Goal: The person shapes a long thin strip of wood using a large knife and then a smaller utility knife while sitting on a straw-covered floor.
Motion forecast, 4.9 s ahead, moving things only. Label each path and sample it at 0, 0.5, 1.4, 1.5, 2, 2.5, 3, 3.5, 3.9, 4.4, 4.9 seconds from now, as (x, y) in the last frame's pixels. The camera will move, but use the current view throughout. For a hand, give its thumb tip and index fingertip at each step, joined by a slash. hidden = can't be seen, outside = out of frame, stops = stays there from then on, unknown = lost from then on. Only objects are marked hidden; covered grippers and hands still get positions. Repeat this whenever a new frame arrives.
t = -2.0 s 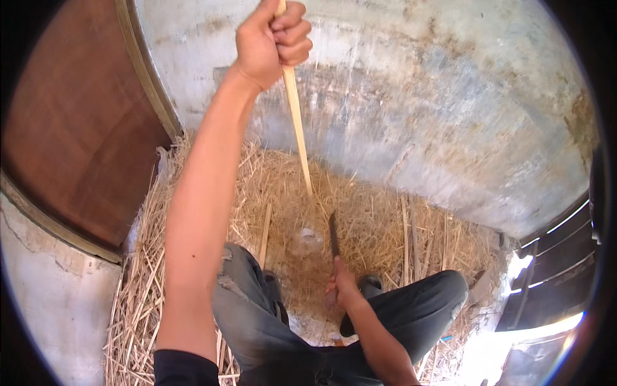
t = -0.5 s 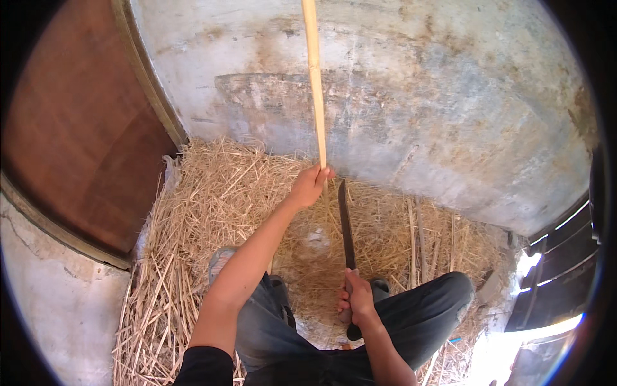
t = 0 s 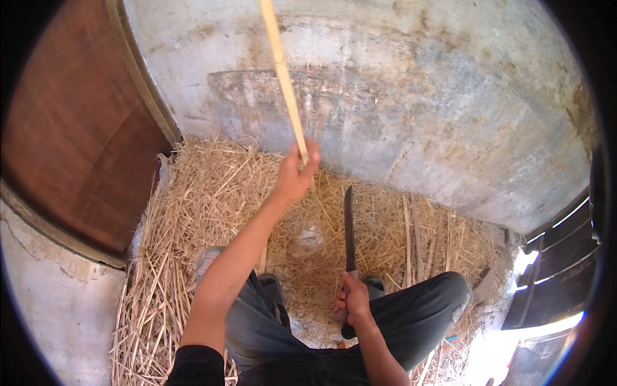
long thin wooden strip: (289, 96) (252, 112) (223, 122) (222, 122) (265, 117) (276, 126) (282, 124) (301, 128) (294, 113) (299, 120) (300, 116)
large dark-bladed knife: (350, 246) (338, 242) (321, 224) (320, 224) (306, 214) (476, 134) (392, 147) (536, 150) (371, 196) (490, 126) (554, 153)
left hand: (315, 154)/(312, 141) outside/(212, 6) (144, 16)/(146, 51) (143, 17)/(146, 52) outside outside outside outside outside/(299, 6) outside/(300, 13) outside/(304, 12)
right hand: (347, 272)/(344, 285) (336, 275)/(336, 288) (323, 277)/(325, 285) (323, 278)/(325, 285) (319, 277)/(320, 290) (417, 218)/(378, 236) (391, 238)/(362, 265) (441, 222)/(401, 222) (376, 232)/(358, 253) (468, 200)/(429, 212) (508, 228)/(458, 233)

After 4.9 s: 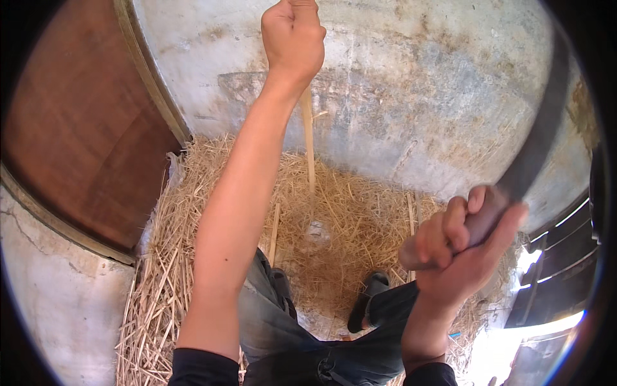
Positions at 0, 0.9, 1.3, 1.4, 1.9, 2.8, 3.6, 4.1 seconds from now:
long thin wooden strip: (308, 116) (287, 123) (284, 121) (279, 121) (268, 123) (278, 120) (241, 123) (284, 115)
large dark-bladed knife: (538, 145) (476, 137) (353, 194) (406, 148) (347, 201) (321, 186) (372, 142) (306, 188)
left hand: outside/(311, 22) outside/(282, 23) outside/(270, 22) outside/(267, 22) outside/(238, 27) (264, 75)/(275, 107) (228, 102)/(245, 124) (280, 81)/(281, 112)
right hand: (498, 214)/(451, 218) (446, 203)/(406, 214) (362, 217)/(352, 241) (414, 190)/(385, 212) (359, 227)/(348, 248) (326, 227)/(317, 250) (373, 187)/(353, 207) (317, 229)/(309, 251)

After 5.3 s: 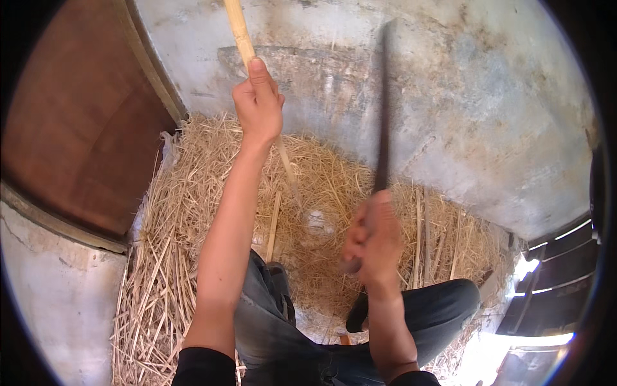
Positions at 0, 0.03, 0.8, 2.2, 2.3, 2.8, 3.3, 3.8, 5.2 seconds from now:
long thin wooden strip: (264, 101) (266, 102) (258, 97) (279, 102) (275, 101) (267, 106) (282, 95) (273, 93) (252, 102)
large dark-bladed knife: (384, 145) (415, 135) (318, 234) (382, 196) (418, 165) (362, 179) (337, 207) (336, 206) (337, 187)
left hand: (258, 62)/(268, 100) (254, 61)/(265, 98) (252, 71)/(265, 107) (264, 65)/(280, 102) (260, 65)/(276, 101) (261, 78)/(276, 112) (292, 65)/(292, 102) (279, 67)/(281, 101) (253, 71)/(257, 106)
right hand: (376, 203)/(359, 227) (389, 194)/(369, 217) (327, 259)/(320, 268) (381, 226)/(364, 245) (402, 216)/(380, 233) (365, 221)/(356, 238) (338, 234)/(331, 253) (329, 232)/(328, 250) (332, 233)/(326, 248)

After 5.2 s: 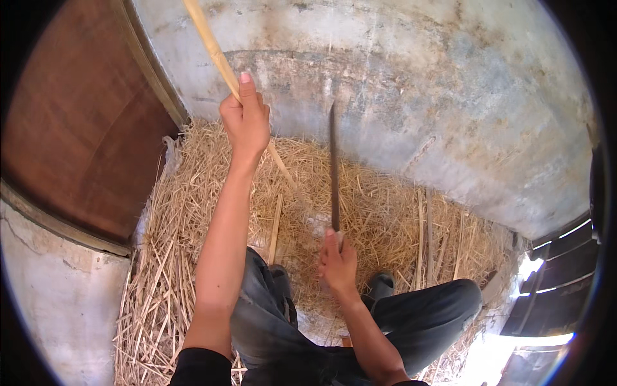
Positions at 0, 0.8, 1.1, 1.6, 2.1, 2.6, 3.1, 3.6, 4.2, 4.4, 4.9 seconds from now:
long thin wooden strip: (247, 106) (269, 105) (257, 106) (279, 96) (344, 114) (423, 169) (391, 160) (315, 115) (293, 131) (309, 140) (267, 135)
large dark-bladed knife: (335, 188) (378, 180) (330, 259) (349, 230) (457, 220) (490, 155) (430, 123) (420, 175) (390, 171) (346, 245) (337, 186)
left hand: (247, 75)/(252, 110) (280, 78)/(267, 115) (266, 81)/(257, 117) (302, 141)/(300, 143) (298, 120)/(309, 117) (378, 197)/(381, 217) (373, 203)/(379, 188) (338, 115)/(336, 105) (255, 34)/(293, 74) (264, 33)/(293, 76) (237, 35)/(265, 67)
right hand: (330, 234)/(325, 250) (345, 240)/(336, 252) (322, 274)/(322, 284) (333, 256)/(332, 266) (393, 223)/(392, 237) (429, 158)/(436, 170) (385, 177)/(398, 181) (380, 222)/(386, 229) (390, 242)/(367, 270) (374, 287)/(360, 298) (356, 262)/(341, 290)

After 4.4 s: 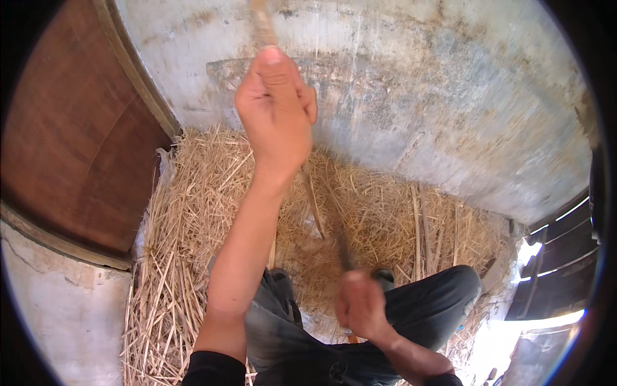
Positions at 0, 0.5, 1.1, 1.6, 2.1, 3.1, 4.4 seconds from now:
long thin wooden strip: (299, 145) (260, 143) (244, 37) (230, 36) (216, 38) (248, 142) (270, 126)
large dark-bladed knife: (341, 241) (329, 186) (304, 224) (301, 231) (302, 243) (394, 152) (423, 148)
left hand: (251, 50)/(280, 87) (227, 52)/(254, 79) (230, 48)/(252, 70) (227, 50)/(248, 74) (217, 55)/(239, 74) (200, 53)/(229, 82) (248, 77)/(267, 108)
right hand: (372, 279)/(360, 291) (352, 256)/(341, 285) (335, 264)/(322, 284) (335, 265)/(327, 285) (326, 267)/(321, 286) (351, 238)/(335, 252) (404, 212)/(365, 225)

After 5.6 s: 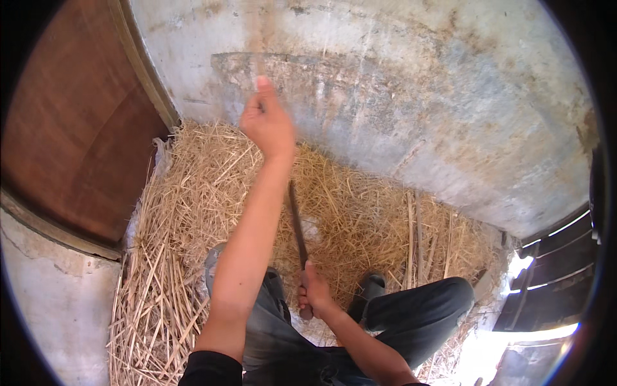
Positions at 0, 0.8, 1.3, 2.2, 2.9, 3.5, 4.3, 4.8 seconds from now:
long thin wooden strip: (262, 69) (268, 142) (272, 133) (268, 121) (274, 137) (274, 138) (278, 140) (280, 141)
large dark-bladed knife: (300, 239) (323, 250) (298, 236) (305, 253) (304, 233) (308, 212) (345, 186) (326, 210)
left hand: (268, 78)/(280, 113) (242, 87)/(260, 121) (251, 90)/(271, 122) (273, 119)/(280, 146) (256, 112)/(267, 146) (259, 118)/(268, 153) (256, 115)/(270, 151) (263, 120)/(275, 156)
right hand: (308, 261)/(303, 285) (328, 269)/(325, 286) (302, 264)/(300, 283) (306, 267)/(304, 282) (313, 249)/(310, 269) (315, 237)/(312, 258) (331, 238)/(323, 255) (328, 238)/(325, 257)

